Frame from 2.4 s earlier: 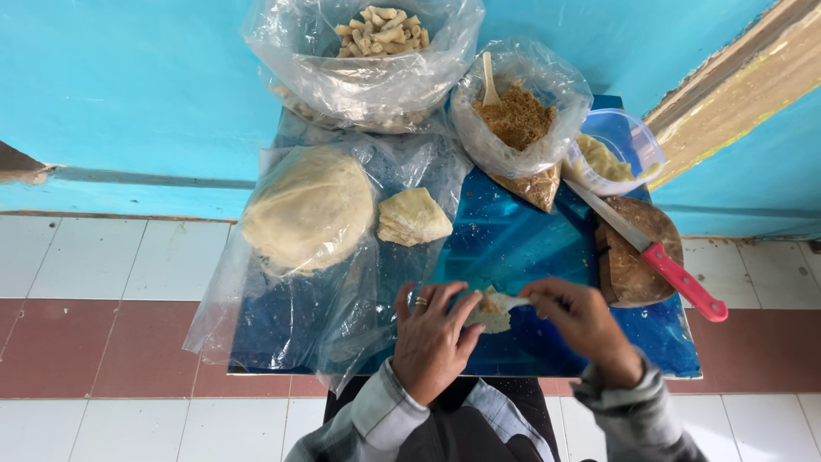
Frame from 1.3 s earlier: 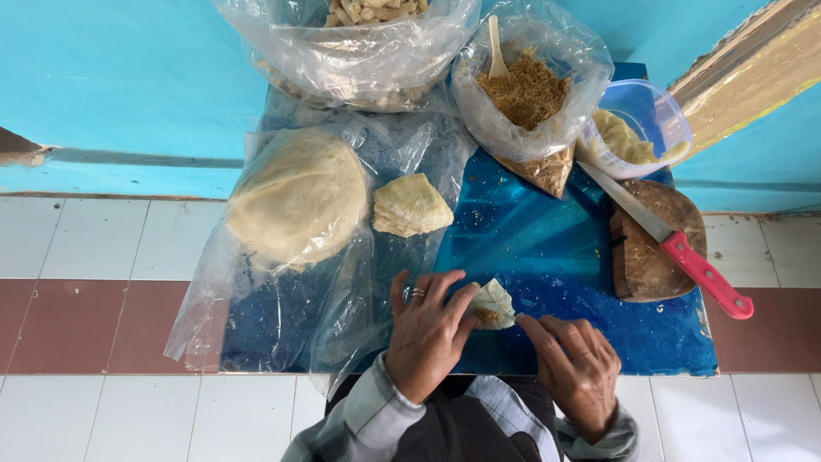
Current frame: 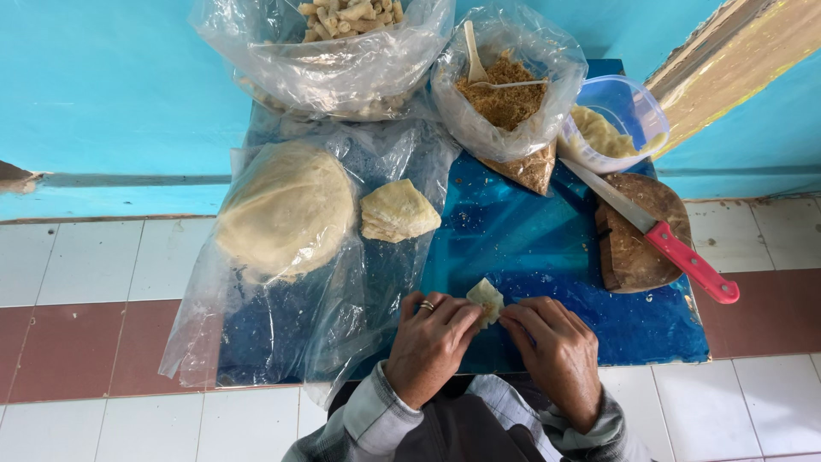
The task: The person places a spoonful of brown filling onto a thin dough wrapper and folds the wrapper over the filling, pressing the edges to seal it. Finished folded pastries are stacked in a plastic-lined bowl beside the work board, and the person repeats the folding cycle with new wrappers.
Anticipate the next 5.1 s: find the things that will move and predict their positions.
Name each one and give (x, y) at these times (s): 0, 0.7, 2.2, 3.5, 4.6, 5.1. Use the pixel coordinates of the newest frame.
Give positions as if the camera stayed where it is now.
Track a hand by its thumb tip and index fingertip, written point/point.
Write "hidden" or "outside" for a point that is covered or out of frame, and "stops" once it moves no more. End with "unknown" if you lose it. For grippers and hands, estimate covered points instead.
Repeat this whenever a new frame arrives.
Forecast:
thin dough wrapper: (485, 302) (483, 298) (485, 295) (485, 295) (495, 250) (468, 209)
left hand: (480, 327)/(478, 310) (468, 324)/(478, 315) (475, 304)/(476, 301) (471, 302)/(478, 293) (454, 251)/(460, 239) (458, 267)/(445, 238)
right hand: (503, 320)/(508, 311) (490, 328)/(493, 309) (486, 316)/(494, 303) (490, 304)/(494, 290) (497, 263)/(489, 225) (487, 219)/(478, 195)

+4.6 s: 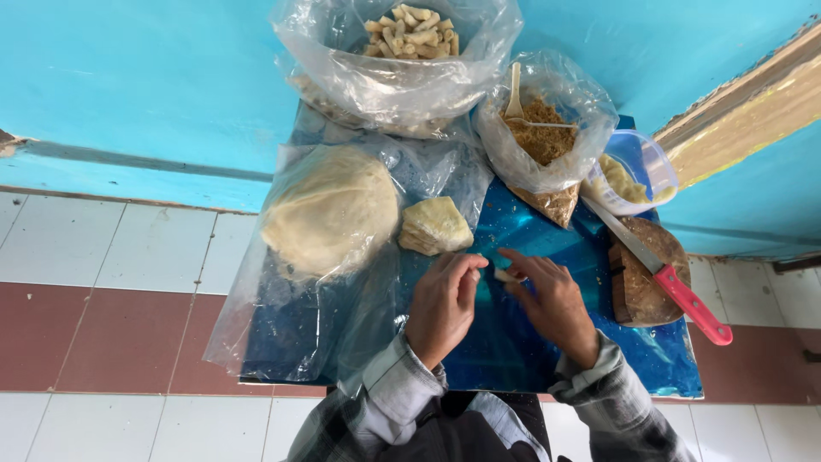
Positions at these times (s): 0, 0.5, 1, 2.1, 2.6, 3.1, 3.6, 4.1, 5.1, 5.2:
thin dough wrapper: (505, 275) (493, 232) hidden hidden hidden hidden hidden hidden hidden hidden
thin dough wrapper: hidden hidden (427, 222) (445, 192) (479, 315) (496, 337) stops
left hand: (474, 270)/(482, 260) (483, 286)/(474, 257) (432, 278)/(437, 257) (440, 274)/(443, 238) (427, 278)/(438, 243) (469, 359)/(471, 337) (474, 370)/(474, 354) stops
right hand: (506, 287)/(501, 251) (511, 244)/(504, 221) (439, 234)/(442, 211) (464, 181)/(457, 183) (511, 326)/(494, 309) (601, 204)/(622, 180) (595, 207)/(611, 201) (609, 237)/(607, 188) (527, 324)/(499, 310) (511, 337)/(482, 320)

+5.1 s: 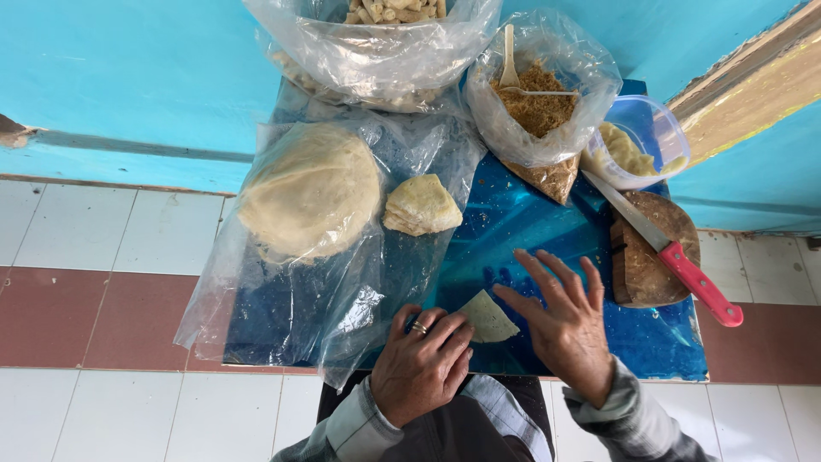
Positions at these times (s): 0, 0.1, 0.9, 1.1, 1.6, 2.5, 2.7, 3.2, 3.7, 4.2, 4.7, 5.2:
small clear plastic spoon: (541, 92) (541, 92) (541, 92) (541, 92) (541, 92) (532, 95) (525, 96) (541, 118) (561, 134) (500, 313) (502, 324) (501, 326)
left hand: (469, 353)/(470, 331) (468, 353)/(468, 330) (466, 354)/(466, 330) (467, 355)/(467, 331) (468, 354)/(468, 330) (468, 361)/(469, 335) (470, 363)/(470, 338) (461, 323)/(453, 322) (453, 320)/(446, 319) (479, 340)/(469, 277) (475, 325)/(469, 274) (461, 334)/(462, 293)
right hand: (526, 306)/(496, 291) (509, 319)/(478, 302) (607, 240)/(580, 215) (522, 321)/(484, 295) (528, 314)/(483, 302) (550, 81)/(546, 82) (555, 88)/(559, 94) (556, 100)/(554, 109) (595, 135)/(583, 139) (533, 317)/(530, 312) (535, 336)/(528, 321) (538, 345)/(529, 325)

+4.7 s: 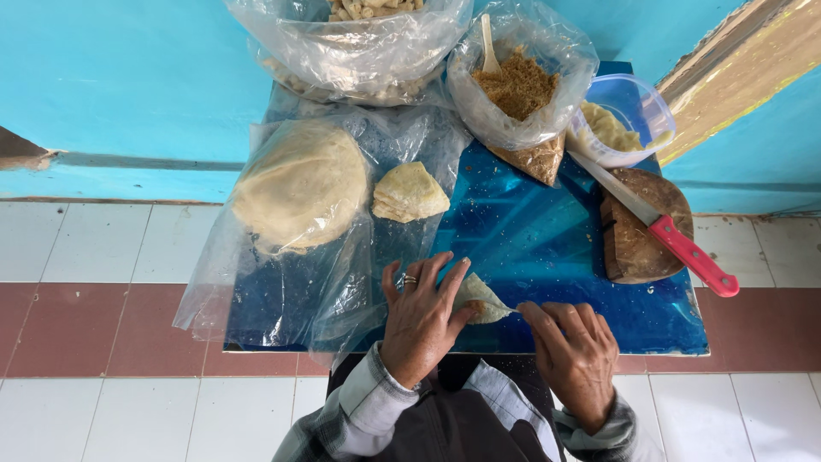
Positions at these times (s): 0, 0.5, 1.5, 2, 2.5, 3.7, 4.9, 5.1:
small clear plastic spoon: (499, 309) (498, 311) (543, 50) stops
left hand: (473, 313)/(464, 262) (460, 322)/(458, 281) (454, 318)/(444, 308) (463, 319)/(453, 300) (465, 333)/(466, 316) (465, 311)/(469, 298) (461, 300)/(467, 284) (457, 303)/(466, 296)
right hand: (533, 320)/(524, 305) (537, 329)/(525, 309) (508, 320)/(519, 310) (504, 317)/(512, 308) (489, 339)/(488, 313) (478, 305)/(480, 300) (483, 297)/(476, 287) (484, 310)/(480, 285)

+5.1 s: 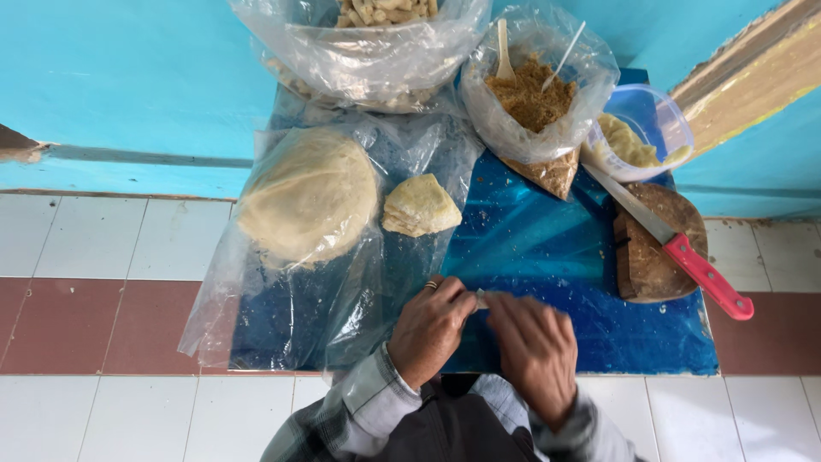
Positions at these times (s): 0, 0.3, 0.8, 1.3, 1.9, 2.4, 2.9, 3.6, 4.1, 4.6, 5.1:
thin dough wrapper: (481, 299) (473, 279) outside outside stops
thin dough wrapper: hidden hidden hidden (431, 197) (426, 195) (429, 180) (428, 180) (430, 187) (455, 156) (509, 191) (511, 273)
left hand: (463, 313)/(473, 306) (446, 277)/(458, 262) (437, 265)/(447, 253) (428, 250)/(432, 226) (445, 251)/(441, 218) (435, 257)/(436, 221) (449, 200)/(445, 188) (434, 193)/(428, 192) (427, 204)/(423, 207) (419, 202)/(409, 215) (495, 276)/(492, 265)
right hand: (491, 322)/(488, 296) (464, 322)/(479, 265) outside (440, 192)/(434, 185) (428, 194)/(430, 186) (424, 166)/(421, 166) (446, 180)/(441, 179) (435, 174)/(431, 171) (467, 113)/(457, 119) (516, 176)/(508, 167) (532, 261)/(505, 231)

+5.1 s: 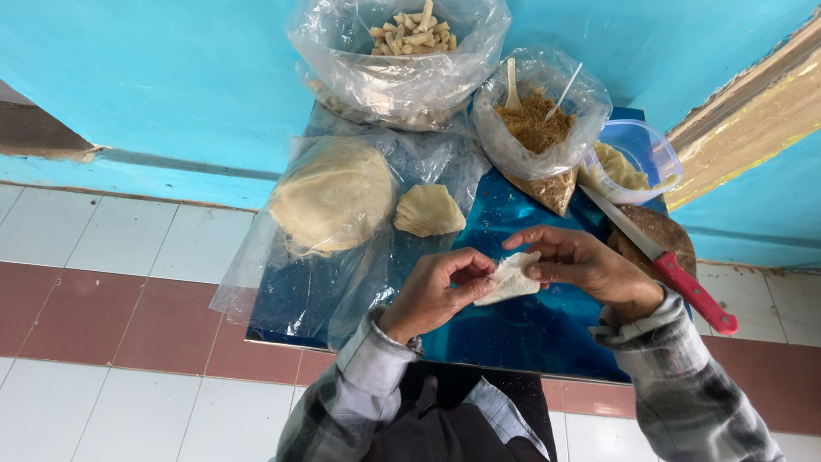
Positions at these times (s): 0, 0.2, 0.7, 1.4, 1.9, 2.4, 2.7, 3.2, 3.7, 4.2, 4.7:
small clear plastic spoon: (562, 94) (562, 94) (562, 94) (562, 94) (562, 94) (562, 94) (562, 94) (562, 94) (562, 94) (562, 94) (556, 115)
thin dough wrapper: (509, 278) (506, 291) (490, 313) stops
left hand: (495, 284)/(493, 274) (493, 291)/(492, 285) (468, 353)/(475, 343) (474, 355)/(474, 342) (470, 350)/(473, 334) (470, 347)/(471, 327) (469, 346)/(470, 327) (468, 346)/(469, 328) (469, 350)/(470, 327) (469, 354)/(469, 331) (473, 363)/(472, 341)
right hand: (531, 274)/(507, 245) (533, 285)/(515, 264) (599, 262)/(589, 241) (614, 202)/(616, 187) (630, 195)/(617, 180) (529, 322)/(494, 299) (538, 320)/(507, 296) (524, 323)/(492, 299) (511, 342)/(479, 317) (500, 383)/(508, 322) (582, 114)/(579, 109)

